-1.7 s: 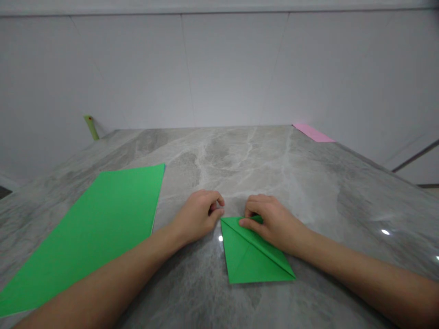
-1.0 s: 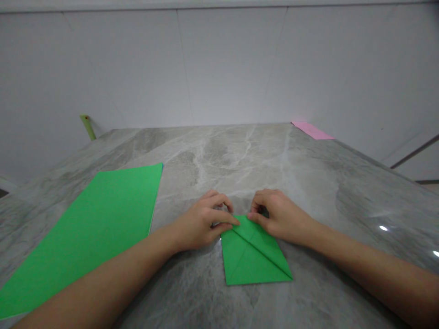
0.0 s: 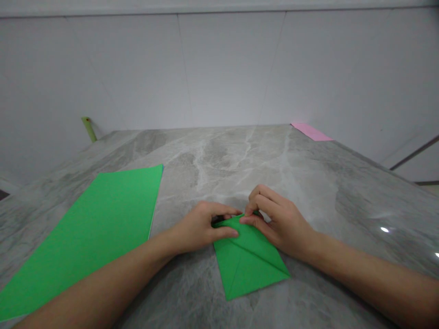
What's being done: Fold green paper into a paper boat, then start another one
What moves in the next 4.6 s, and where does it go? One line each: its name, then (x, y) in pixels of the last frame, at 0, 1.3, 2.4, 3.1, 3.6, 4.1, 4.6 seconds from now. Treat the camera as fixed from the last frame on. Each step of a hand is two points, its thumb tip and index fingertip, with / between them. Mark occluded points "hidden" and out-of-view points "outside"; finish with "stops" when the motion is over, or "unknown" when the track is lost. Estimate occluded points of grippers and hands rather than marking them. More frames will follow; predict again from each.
folded green paper: (247, 254) (241, 205) (246, 209) (242, 210) (242, 210) (244, 212) (241, 224)
left hand: (239, 234)/(243, 223) (215, 196)/(214, 211) (222, 199)/(217, 216) (220, 196)/(212, 214) (221, 197)/(211, 215) (227, 203)/(215, 218) (242, 227)/(239, 225)
right hand: (244, 215)/(251, 219) (240, 218)/(231, 209) (245, 207)/(240, 206) (252, 197)/(249, 213) (256, 194)/(255, 218) (242, 213)/(253, 222) (239, 218)/(259, 231)

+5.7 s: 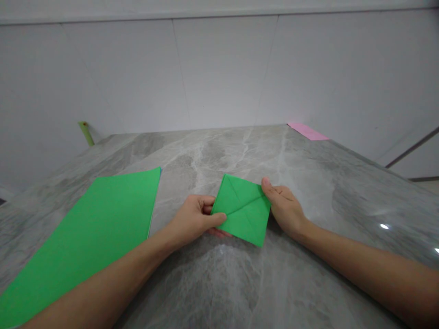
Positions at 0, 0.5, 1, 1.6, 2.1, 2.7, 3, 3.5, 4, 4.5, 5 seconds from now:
folded green paper: (242, 208) (234, 219) (228, 216) (227, 202) (232, 200) (234, 191) (234, 187) (233, 193) (238, 207) (236, 218) (234, 211)
left hand: (233, 220)/(231, 221) (233, 219)/(232, 219) (230, 218)/(228, 218) (220, 194)/(220, 201) (214, 189)/(218, 177) (213, 193)/(219, 191) (214, 195)/(220, 191) (219, 195)/(217, 180) (227, 206)/(221, 209) (231, 213)/(223, 221) (228, 204)/(228, 201)
right hand: (261, 179)/(264, 213) (238, 204)/(247, 224) (242, 198)/(250, 226) (247, 193)/(251, 221) (251, 190)/(256, 219) (261, 192)/(248, 186) (257, 189)/(251, 186) (250, 195)/(246, 192) (245, 209)/(253, 223) (240, 217)/(251, 229) (239, 213)/(244, 223)

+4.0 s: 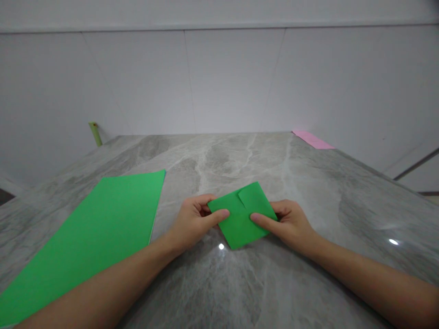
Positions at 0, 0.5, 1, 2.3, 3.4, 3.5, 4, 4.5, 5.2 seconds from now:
folded green paper: (242, 215) (240, 225) (238, 218) (229, 216) (229, 225) (227, 226) (233, 230) (229, 233) (228, 232)
left hand: (231, 213)/(225, 216) (235, 220)/(226, 228) (232, 211)/(232, 208) (232, 204)/(234, 218) (217, 198)/(214, 211) (214, 197)/(209, 213) (228, 199)/(222, 211) (226, 198)/(227, 209) (228, 200)/(229, 207)
right hand: (250, 218)/(257, 232) (244, 225)/(254, 237) (243, 220)/(247, 231) (241, 236)/(228, 201) (257, 232)/(231, 208) (255, 232)/(229, 209) (258, 235)/(232, 211) (255, 240)/(222, 219) (250, 238)/(220, 219)

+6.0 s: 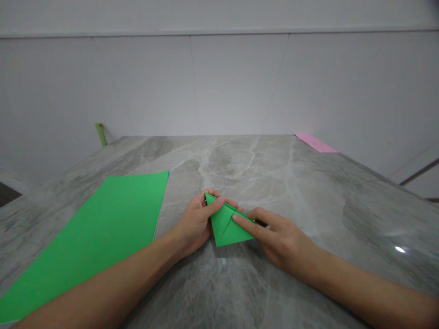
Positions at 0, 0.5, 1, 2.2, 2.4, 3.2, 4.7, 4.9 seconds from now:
folded green paper: (228, 225) (232, 217) (254, 235) (248, 242) (251, 240) (252, 237) (251, 248) (251, 248)
left hand: (229, 199)/(219, 199) (226, 196)/(217, 193) (249, 230)/(255, 242) (252, 232)/(252, 253) (254, 235)/(249, 259) (253, 234)/(244, 266) (249, 234)/(240, 265) (249, 233)/(235, 264)
right hand: (260, 230)/(232, 219) (250, 224)/(241, 213) (255, 211)/(256, 215) (253, 220)/(259, 224) (260, 215)/(266, 220) (259, 216)/(266, 221) (248, 227)/(241, 227) (247, 227)/(243, 230)

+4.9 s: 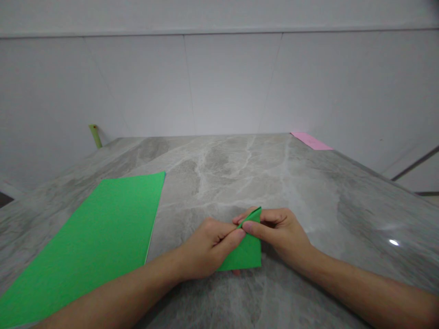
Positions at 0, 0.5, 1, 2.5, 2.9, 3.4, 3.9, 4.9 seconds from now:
folded green paper: (246, 247) (246, 245) (245, 245) (253, 246) (254, 235) (251, 237) (251, 231) (261, 205)
left hand: (245, 232)/(231, 262) (244, 232)/(221, 251) (243, 234)/(220, 252) (246, 237)/(236, 261) (243, 236)/(230, 259) (238, 230)/(225, 251) (237, 226)/(226, 249) (230, 226)/(233, 220)
right hand: (242, 226)/(239, 229) (247, 218)/(235, 225) (247, 218)/(236, 223) (260, 206)/(258, 223) (265, 201)/(256, 213) (253, 211)/(260, 230) (245, 214)/(251, 232) (261, 192)/(258, 201)

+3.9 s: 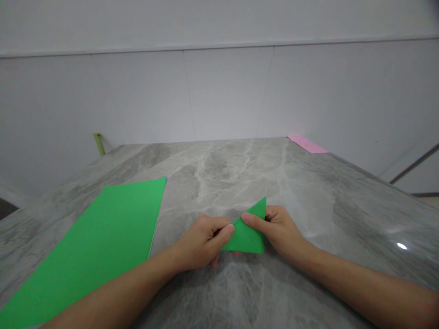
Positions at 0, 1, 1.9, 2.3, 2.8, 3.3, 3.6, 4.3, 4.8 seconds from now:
folded green paper: (248, 232) (257, 207) (245, 205) (241, 209) (224, 250) (223, 260) (223, 259) (225, 254) (226, 257)
left hand: (234, 228)/(225, 250) (228, 228)/(231, 222) (219, 198)/(212, 202) (215, 196)/(216, 203) (228, 217)/(224, 227) (233, 228)/(226, 239) (233, 228)/(226, 239) stops
right hand: (241, 215)/(247, 233) (257, 194)/(254, 204) (249, 205)/(250, 215) (247, 217)/(237, 210) (243, 230)/(229, 219) (241, 234)/(231, 226) (242, 229)/(228, 226) (239, 221)/(238, 236) (239, 221)/(241, 237)

